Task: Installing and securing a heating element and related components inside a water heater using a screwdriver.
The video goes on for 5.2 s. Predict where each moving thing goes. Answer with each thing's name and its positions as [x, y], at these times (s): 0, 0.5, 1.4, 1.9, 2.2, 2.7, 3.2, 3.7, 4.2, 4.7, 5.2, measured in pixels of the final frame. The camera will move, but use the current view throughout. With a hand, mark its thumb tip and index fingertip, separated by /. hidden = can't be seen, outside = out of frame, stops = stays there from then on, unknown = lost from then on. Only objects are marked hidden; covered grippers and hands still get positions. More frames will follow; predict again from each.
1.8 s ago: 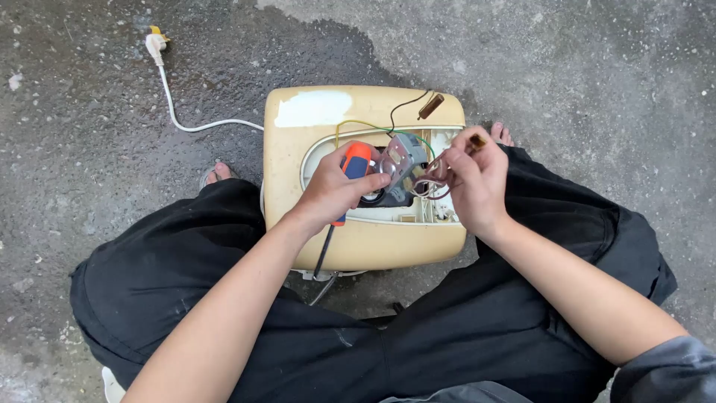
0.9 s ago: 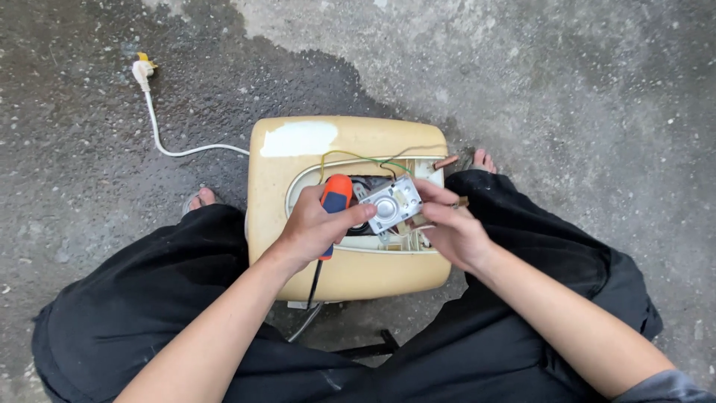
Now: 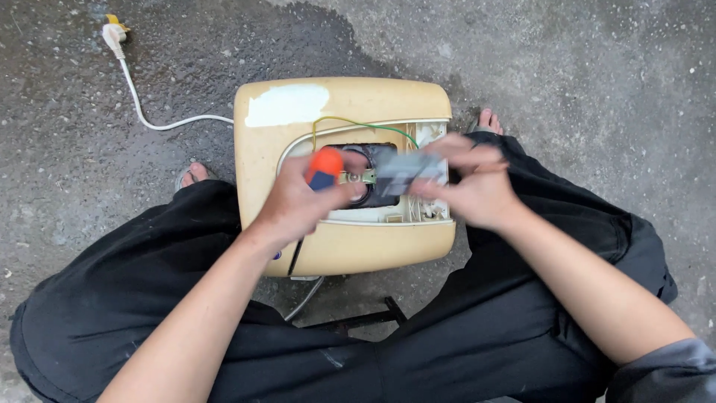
orange and blue screwdriver: [319, 185] [314, 185] [345, 188] [340, 194] [339, 184] [380, 234] [323, 161] [341, 187] [343, 192] stops
metal thermostat with attached wires: [407, 176] [448, 137] [397, 205] [398, 214] [385, 184] [393, 177] [392, 219] [400, 224] [395, 231] stops
left hand: [360, 188]/[358, 167] [354, 181]/[351, 167] [382, 202]/[357, 208] [378, 222]/[361, 213] [371, 193]/[352, 190] [395, 218]/[399, 200] [356, 167]/[357, 150] [369, 214]/[368, 195] [373, 225]/[369, 205] [374, 228]/[369, 208] [379, 230]/[371, 209]
right hand: [413, 189]/[419, 158] [458, 149]/[457, 127] [412, 221]/[395, 188] [412, 230]/[395, 202] [398, 198]/[402, 169] [408, 193]/[381, 182] [415, 221]/[394, 224] [402, 220]/[408, 232] [397, 226]/[404, 239] [394, 224]/[417, 242] [398, 235]/[396, 240]

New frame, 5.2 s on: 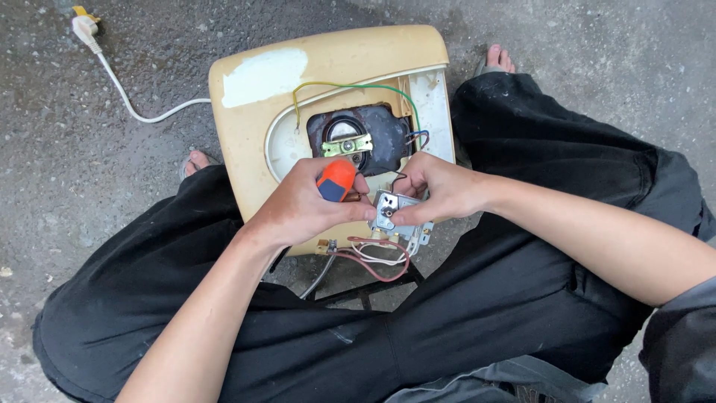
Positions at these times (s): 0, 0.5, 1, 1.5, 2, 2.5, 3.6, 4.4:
orange and blue screwdriver: [333, 185] [319, 159] [341, 138] [340, 141] [338, 130] [322, 129] [304, 113] [304, 115]
metal thermostat with attached wires: [396, 214] [384, 171] [391, 156] [387, 162] [388, 163] [387, 161] [383, 161] hidden
left hand: [372, 216]/[363, 194] [348, 175]/[339, 181] [369, 163]/[344, 164] [364, 169]/[336, 165] [330, 157]/[324, 138] [306, 156]/[301, 133] [295, 134]/[288, 118] [290, 140]/[281, 117]
right hand: [397, 218]/[398, 222] [386, 191]/[385, 162] [398, 173]/[402, 149] [395, 187]/[406, 129] [401, 182]/[409, 157] [404, 180]/[397, 150] [413, 175]/[406, 145] [348, 189]/[335, 153]

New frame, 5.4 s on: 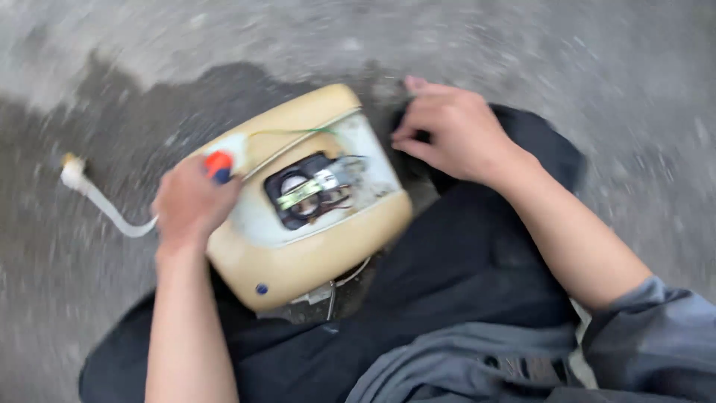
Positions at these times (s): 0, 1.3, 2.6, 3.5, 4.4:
orange and blue screwdriver: [219, 168] hidden [348, 230] [357, 236] [361, 234]
small black cable clamp with screw: hidden [471, 262] [335, 179] hidden [337, 206]
left hand: [233, 183]/[213, 178] [186, 268]/[179, 261] [355, 245]/[341, 206] [353, 246]/[343, 206] [353, 245]/[345, 213]
right hand: [396, 143]/[406, 144] [470, 266]/[471, 264] [340, 190]/[346, 179] [332, 190]/[337, 183] [348, 207]/[344, 201]

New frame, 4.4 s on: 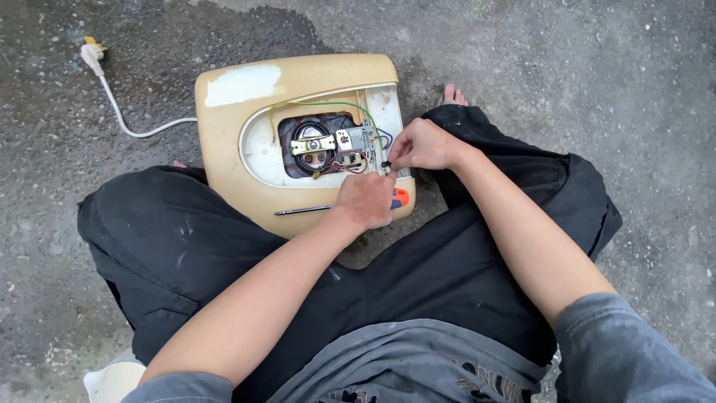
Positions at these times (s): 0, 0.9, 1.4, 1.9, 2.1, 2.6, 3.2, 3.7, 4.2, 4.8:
orange and blue screwdriver: [395, 199] [377, 185] [382, 188] [353, 98] [335, 86] [354, 100] [374, 112] [408, 110] [387, 107] [380, 104]
left hand: [386, 206]/[386, 177] [362, 188]/[364, 176] [366, 187]/[367, 176] [370, 112]/[368, 108] [352, 90]/[340, 98] [375, 102]/[364, 109] [397, 114]/[385, 117] [405, 132]/[403, 101] [384, 129]/[403, 76] [379, 124]/[383, 79]

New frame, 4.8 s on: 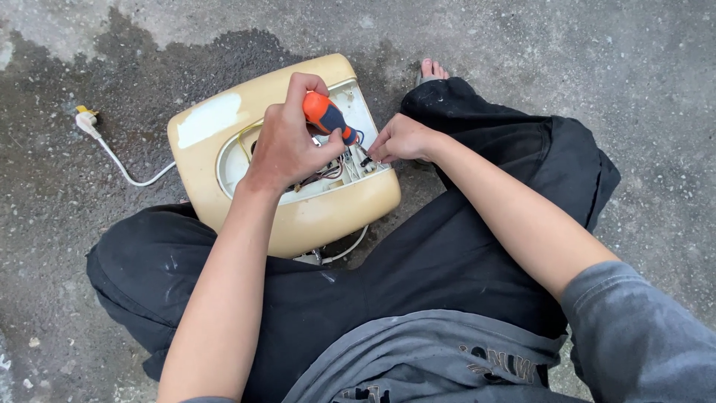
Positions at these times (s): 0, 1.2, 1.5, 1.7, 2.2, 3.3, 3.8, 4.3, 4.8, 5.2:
orange and blue screwdriver: [330, 119] [343, 126] [339, 121] [338, 118] [361, 125] [396, 125] [391, 125] [397, 129] [395, 122] [386, 126]
left hand: [336, 137]/[325, 96] [349, 143]/[347, 107] [347, 135]/[342, 100] [346, 131]/[338, 95] [367, 143]/[372, 107] [402, 137]/[410, 111] [390, 129]/[411, 109] [405, 146]/[410, 116] [402, 135]/[407, 105] [397, 140]/[406, 113]
right hand: [377, 158]/[370, 155] [374, 157]/[369, 154] [375, 169]/[371, 157] [377, 165]/[371, 159] [373, 162]/[378, 164] [391, 156]/[377, 132] [391, 144]/[385, 117] [391, 148]/[390, 116] [383, 143]/[398, 121] [386, 151]/[380, 128]

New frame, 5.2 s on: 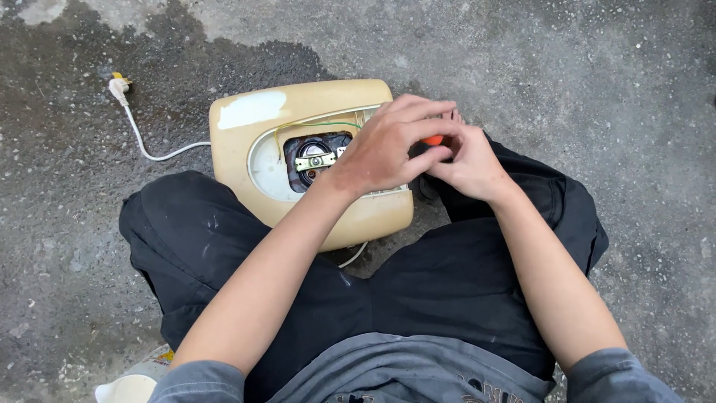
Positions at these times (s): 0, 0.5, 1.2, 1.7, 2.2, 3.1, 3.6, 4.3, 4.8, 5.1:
left hand: [446, 152]/[459, 130] [449, 152]/[455, 127] [360, 171]/[364, 173] [374, 182]/[368, 178] [385, 181]/[375, 178] [379, 178]/[373, 171] [382, 179]/[375, 175] stops
right hand: [422, 164]/[421, 142] [406, 162]/[435, 113] [417, 160]/[417, 141] [411, 156]/[416, 138] [402, 158]/[416, 147] [411, 145]/[418, 106] [419, 144]/[438, 123] [412, 137]/[421, 131] [436, 153]/[414, 130] [414, 148]/[422, 131]

